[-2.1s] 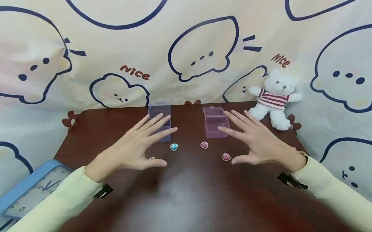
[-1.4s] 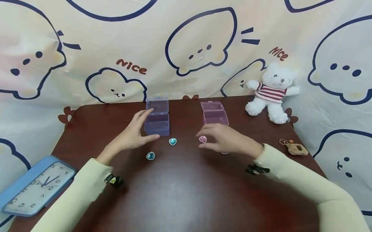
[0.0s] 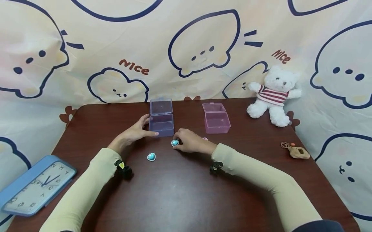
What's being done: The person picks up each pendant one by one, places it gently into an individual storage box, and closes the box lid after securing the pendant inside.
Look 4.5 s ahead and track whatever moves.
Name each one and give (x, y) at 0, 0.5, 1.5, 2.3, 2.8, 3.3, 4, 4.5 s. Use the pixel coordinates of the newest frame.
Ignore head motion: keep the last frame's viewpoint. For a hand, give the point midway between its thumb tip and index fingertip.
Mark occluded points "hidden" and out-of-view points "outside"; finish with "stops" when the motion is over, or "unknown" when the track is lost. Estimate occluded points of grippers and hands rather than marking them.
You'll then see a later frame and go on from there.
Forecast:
blue heart pendant: (175, 142) (175, 143) (171, 126) (161, 121) (157, 121) (155, 124) (151, 130) (152, 130)
right hand: (170, 145) (169, 145) (165, 128) (155, 123) (150, 123) (148, 126) (147, 127) (146, 148)

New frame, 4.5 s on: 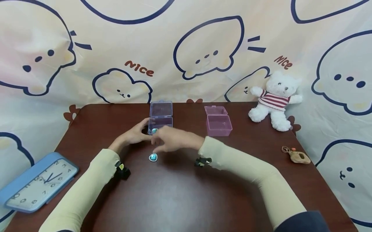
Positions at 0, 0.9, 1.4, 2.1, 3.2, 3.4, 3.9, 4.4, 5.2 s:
blue heart pendant: (153, 157) (153, 157) (156, 153) (165, 129) (166, 133) stops
right hand: (149, 148) (148, 160) (150, 156) (159, 131) (160, 127) (160, 126) (178, 125) (204, 140) (205, 145)

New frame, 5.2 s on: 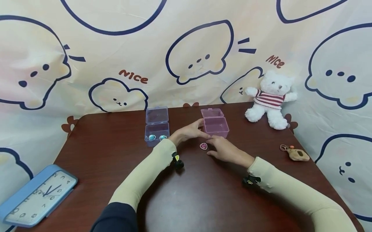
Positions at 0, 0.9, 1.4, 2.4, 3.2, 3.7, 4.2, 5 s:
pink heart pendant: (203, 146) (203, 148) (204, 149) (212, 132) (211, 123) (209, 125) (207, 130) (208, 131)
right hand: (202, 148) (199, 151) (198, 151) (208, 134) (206, 124) (204, 126) (203, 127) (218, 140)

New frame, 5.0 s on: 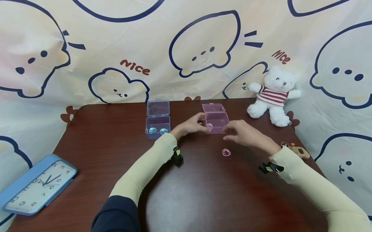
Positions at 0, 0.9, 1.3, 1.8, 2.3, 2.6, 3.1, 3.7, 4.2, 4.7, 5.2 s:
pink heart pendant: (226, 152) (226, 152) (226, 150) (227, 132) (226, 120) (224, 118) (223, 117) (221, 119) (219, 124) (216, 128) (216, 128)
right hand: (220, 136) (221, 154) (221, 152) (223, 133) (222, 122) (220, 120) (218, 118) (216, 120) (217, 122) (220, 107) (222, 107)

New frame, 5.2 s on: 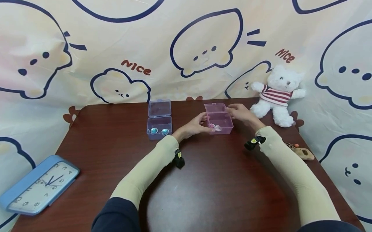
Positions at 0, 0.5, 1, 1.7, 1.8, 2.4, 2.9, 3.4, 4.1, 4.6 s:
left hand: (208, 121) (208, 118) (207, 118) (208, 119) (208, 119) (208, 119) (208, 118) (208, 118) (203, 112) (145, 116)
right hand: (224, 107) (222, 107) (222, 102) (225, 103) (226, 104) (224, 113) (223, 118) (222, 120) (206, 113) (173, 110)

